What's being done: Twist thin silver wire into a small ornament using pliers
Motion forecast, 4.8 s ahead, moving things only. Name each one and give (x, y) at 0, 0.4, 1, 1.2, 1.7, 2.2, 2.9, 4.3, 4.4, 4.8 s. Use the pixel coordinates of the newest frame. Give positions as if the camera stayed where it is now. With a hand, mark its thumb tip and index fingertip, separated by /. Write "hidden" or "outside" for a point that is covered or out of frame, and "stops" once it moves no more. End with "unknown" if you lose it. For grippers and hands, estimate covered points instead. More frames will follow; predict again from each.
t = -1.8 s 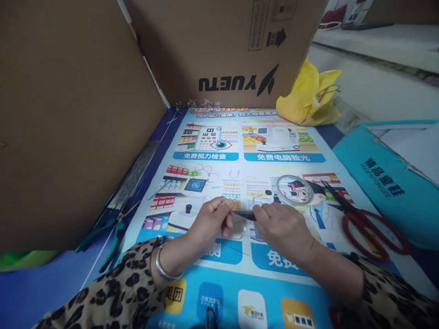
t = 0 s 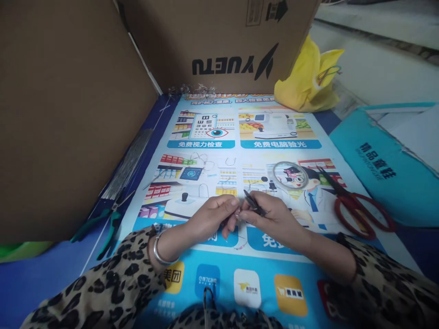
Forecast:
yellow-handled needle-nose pliers: (254, 205) (256, 205) (263, 201) (263, 200) (260, 205) (259, 213) (258, 207) (246, 217) stops
thin silver wire ornament: (239, 214) (236, 208) (241, 206) (241, 206) (237, 205) (239, 209) (240, 210) (233, 195) stops
left hand: (238, 199)/(238, 216) (231, 191)/(234, 205) (236, 200)/(234, 202) (233, 195)/(235, 201) (231, 192)/(232, 195) (238, 199)/(235, 202) (241, 203)/(236, 209) (231, 191)/(236, 190) (232, 192)/(238, 193) (232, 193)/(239, 195)
right hand: (241, 211)/(246, 213) (244, 211)/(250, 219) (247, 209)/(249, 215) (249, 208)/(250, 213) (246, 211)/(246, 217) (245, 211)/(244, 218) (244, 210)/(244, 218) (242, 209)/(236, 233) (244, 206)/(238, 232) (246, 205)/(240, 232)

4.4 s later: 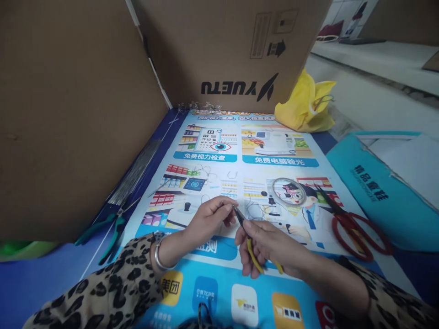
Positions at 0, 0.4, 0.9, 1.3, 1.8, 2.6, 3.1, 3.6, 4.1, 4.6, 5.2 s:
yellow-handled needle-nose pliers: (246, 228) (248, 229) (247, 228) (244, 225) (241, 226) (258, 216) (264, 207) (264, 209) (261, 205) (262, 211) (264, 200)
thin silver wire ornament: (235, 208) (234, 207) (234, 207) (233, 209) (231, 213) (237, 212) (240, 217) (241, 218) (244, 222) (242, 215) (244, 218)
left hand: (233, 205)/(238, 206) (233, 206)/(240, 208) (233, 205)/(239, 209) (231, 202)/(234, 215) (230, 201)/(233, 214) (227, 197)/(231, 207) (232, 202)/(234, 212) (231, 203)/(235, 212) (241, 211)/(240, 225) (233, 203)/(236, 212) (238, 205)/(240, 218)
right hand: (244, 219)/(237, 244) (246, 218)/(240, 245) (244, 219)/(242, 244) (240, 224)/(243, 247) (237, 230)/(247, 250) (244, 223)/(255, 232) (248, 216)/(250, 223) (248, 219)/(250, 223) (246, 215)/(249, 223) (248, 224)/(250, 227) (245, 210)/(247, 211)

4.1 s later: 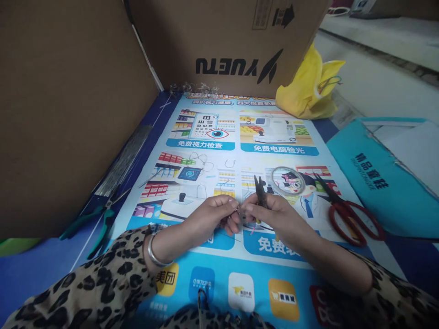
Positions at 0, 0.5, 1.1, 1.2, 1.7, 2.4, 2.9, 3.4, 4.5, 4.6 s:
yellow-handled needle-nose pliers: (261, 196) (262, 201) (264, 189) (261, 192) (257, 191) (265, 191) (264, 194) (254, 202) (249, 207) (247, 208)
left hand: (240, 202)/(239, 216) (232, 193)/(234, 202) (237, 195)/(239, 209) (239, 198)/(242, 210) (239, 204)/(245, 214) (237, 202)/(242, 205) (239, 203)/(241, 204) (240, 204)/(235, 206) stops
right hand: (245, 205)/(247, 213) (247, 214)/(249, 217) (244, 201)/(245, 201) (241, 202)/(242, 204) (241, 202)/(240, 202) (246, 201)/(248, 200) (248, 201)/(247, 202) (242, 207)/(243, 209) (242, 210)/(247, 216) (241, 211)/(243, 216)

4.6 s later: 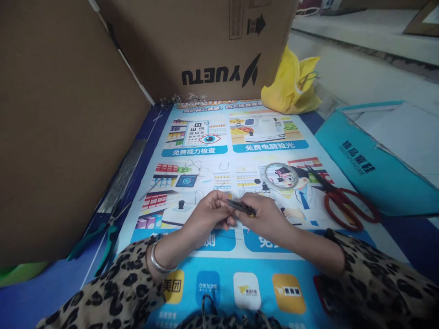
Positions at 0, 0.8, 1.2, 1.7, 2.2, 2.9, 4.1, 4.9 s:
yellow-handled needle-nose pliers: (244, 207) (248, 203) (248, 202) (249, 201) (248, 201) (249, 201) (238, 152) (240, 153)
thin silver wire ornament: (234, 212) (234, 210) (234, 209) (235, 209) (235, 210) (234, 208) (225, 160) (227, 170)
left hand: (235, 207)/(231, 204) (233, 205)/(228, 206) (230, 204)/(228, 203) (230, 199)/(231, 204) (232, 201)/(232, 206) (232, 207)/(230, 204) (230, 166)/(222, 154) (228, 167)/(226, 170)
right hand: (238, 212)/(240, 216) (240, 207)/(251, 214) (241, 206)/(252, 212) (240, 204)/(251, 212) (238, 206)/(247, 213) (240, 207)/(244, 213) (230, 162)/(234, 165) (229, 164)/(231, 163)

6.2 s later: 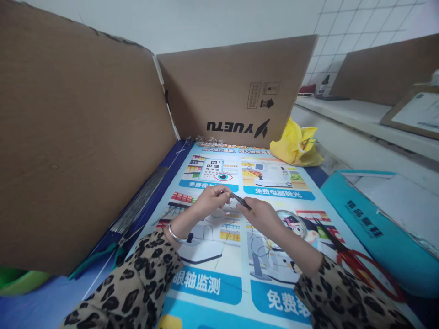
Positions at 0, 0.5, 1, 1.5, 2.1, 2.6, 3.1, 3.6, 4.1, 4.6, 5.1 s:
thin silver wire ornament: (230, 200) (230, 203) (231, 204) (232, 204) (231, 209) (232, 209) (233, 207) stops
right hand: (240, 205)/(245, 211) (240, 205)/(243, 209) (238, 207)/(244, 216) (242, 206)/(245, 209) (247, 208)/(251, 209) (256, 204)/(254, 205) (251, 205)/(253, 205) (252, 205)/(253, 206) (248, 205)/(252, 206) (255, 202)/(255, 204) (255, 202)/(256, 204)

